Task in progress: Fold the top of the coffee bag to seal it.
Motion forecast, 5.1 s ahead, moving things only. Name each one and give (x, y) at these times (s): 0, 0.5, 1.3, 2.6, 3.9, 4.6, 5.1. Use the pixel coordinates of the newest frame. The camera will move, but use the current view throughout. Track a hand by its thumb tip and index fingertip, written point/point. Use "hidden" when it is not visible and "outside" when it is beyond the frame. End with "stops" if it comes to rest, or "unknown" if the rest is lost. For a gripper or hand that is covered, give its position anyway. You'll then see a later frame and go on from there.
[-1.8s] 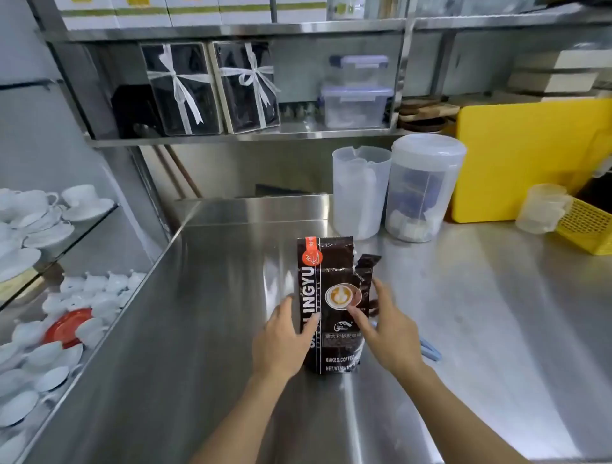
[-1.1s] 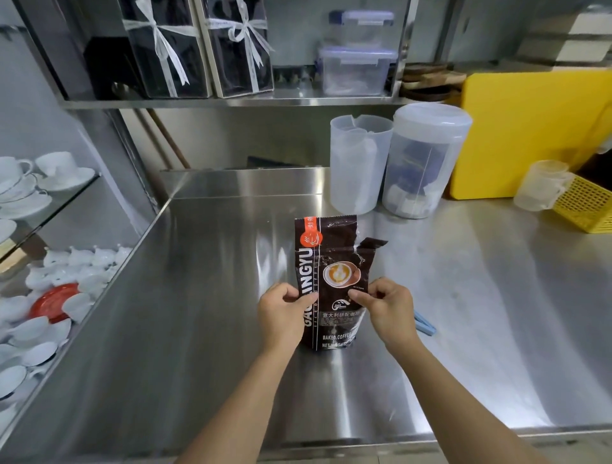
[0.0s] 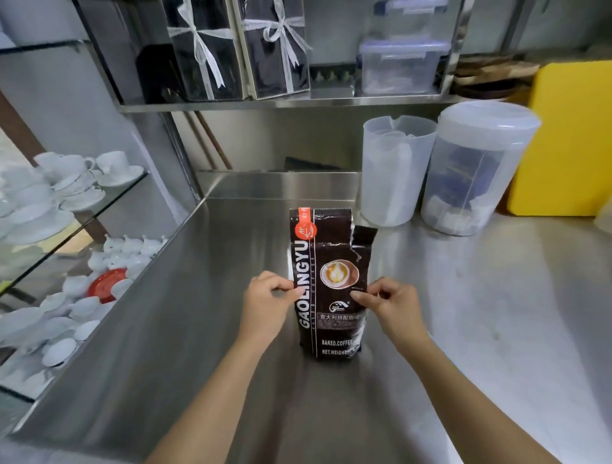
dark brown coffee bag: (331, 285) (332, 292) (332, 289) (334, 303) (329, 307) (329, 316) (330, 319)
left hand: (303, 286)/(300, 289) (305, 253)/(300, 252) (313, 263)/(307, 255) (331, 253)/(323, 246) (289, 263)/(298, 254) (316, 271)/(307, 274) (356, 271)/(353, 259)
right hand: (350, 290)/(363, 299) (364, 262)/(363, 250) (362, 257)/(372, 256) (346, 258)/(356, 253) (362, 256)/(349, 246) (359, 273)/(354, 257) (360, 271)/(365, 267)

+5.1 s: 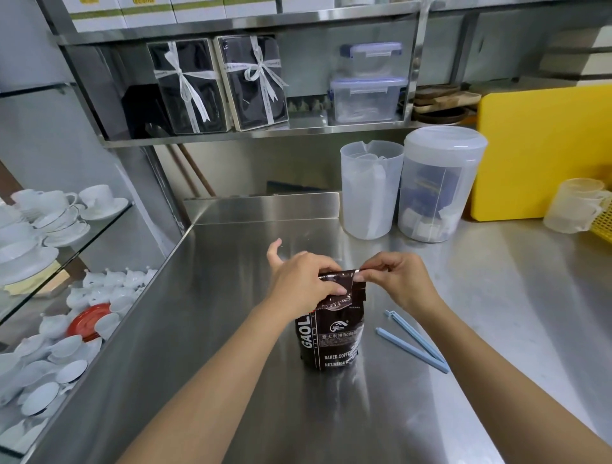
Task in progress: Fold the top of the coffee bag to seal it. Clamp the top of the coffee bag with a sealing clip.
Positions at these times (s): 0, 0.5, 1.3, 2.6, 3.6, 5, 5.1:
light blue sealing clip: (413, 342) (413, 342) (413, 342) (413, 342) (417, 341) (348, 281) (347, 282)
left hand: (350, 278)/(346, 268) (348, 274)/(346, 271) (356, 280)/(349, 273) (352, 270)/(350, 267) (348, 267)/(348, 267) stops
right hand: (353, 278)/(357, 274) (359, 273)/(360, 271) (351, 274)/(352, 276) (353, 277)/(354, 278) (408, 360)/(408, 335) (354, 287)/(347, 265) (351, 287)/(343, 271)

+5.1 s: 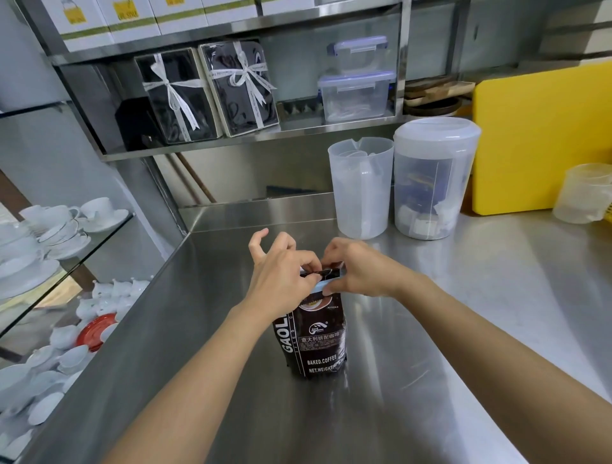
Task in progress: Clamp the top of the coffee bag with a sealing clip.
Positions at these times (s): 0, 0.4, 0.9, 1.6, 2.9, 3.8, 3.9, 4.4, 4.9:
dark brown coffee bag: (314, 326) (312, 325) (308, 324) (307, 321) (305, 317) (303, 316) (302, 315) (301, 316) (295, 312)
light blue sealing clip: (321, 284) (315, 284) (309, 280) (298, 279) (294, 274) (293, 274) (292, 274) (284, 277) (277, 272)
left hand: (321, 267)/(320, 265) (320, 269)/(319, 267) (319, 264)/(317, 269) (317, 263)/(314, 263) (296, 267)/(297, 266) (302, 270)/(294, 262) (300, 273)/(286, 258) unknown
right hand: (325, 290)/(317, 273) (321, 293)/(305, 260) (306, 290)/(309, 272) (313, 290)/(312, 263) (327, 263)/(325, 259) (321, 260)/(323, 265) (321, 260)/(322, 264) (324, 258)/(325, 262) (325, 263)/(323, 259)

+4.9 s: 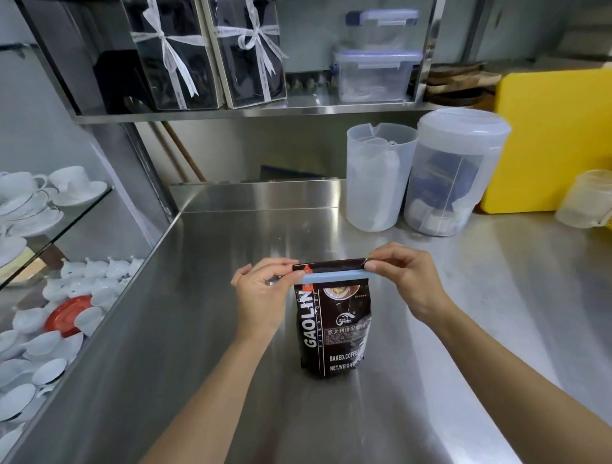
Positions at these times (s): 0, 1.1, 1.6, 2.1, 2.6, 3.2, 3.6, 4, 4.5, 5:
light blue sealing clip: (323, 277) (323, 277) (323, 274) (323, 269) (327, 274) (322, 271) (314, 273) (292, 276) stops
left hand: (309, 270)/(307, 271) (304, 268)/(306, 267) (303, 266)/(305, 263) (299, 262)/(299, 252) (301, 267)/(304, 260) (298, 274)/(294, 262) (298, 273)/(292, 266) (297, 273)/(296, 275) (287, 281)/(271, 296) (276, 281)/(279, 294)
right hand: (364, 265)/(366, 262) (367, 264)/(363, 248) (361, 256)/(361, 259) (358, 270)/(361, 259) (344, 278)/(347, 270) (343, 277)/(345, 271) (317, 272)/(313, 247) (289, 274)/(295, 268) (291, 268)/(298, 265) (293, 277)/(296, 269)

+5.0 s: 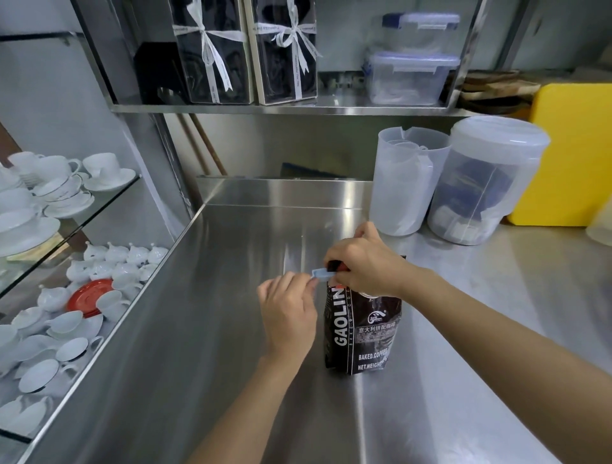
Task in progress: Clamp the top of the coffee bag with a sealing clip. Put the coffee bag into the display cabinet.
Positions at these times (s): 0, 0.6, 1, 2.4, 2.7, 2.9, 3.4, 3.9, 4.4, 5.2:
dark brown coffee bag: (362, 319) (362, 315) (363, 315) (287, 321) outside hidden hidden hidden hidden hidden
light blue sealing clip: (327, 274) (357, 272) (355, 274) (259, 247) outside hidden hidden hidden hidden hidden
left hand: (311, 277)/(312, 290) (313, 279)/(317, 280) (336, 292)/(302, 261) (280, 371)/(251, 334) outside unknown
right hand: (327, 274)/(330, 267) (392, 314)/(384, 268) (384, 320)/(382, 287) (314, 338)/(322, 281) outside/(23, 434) unknown

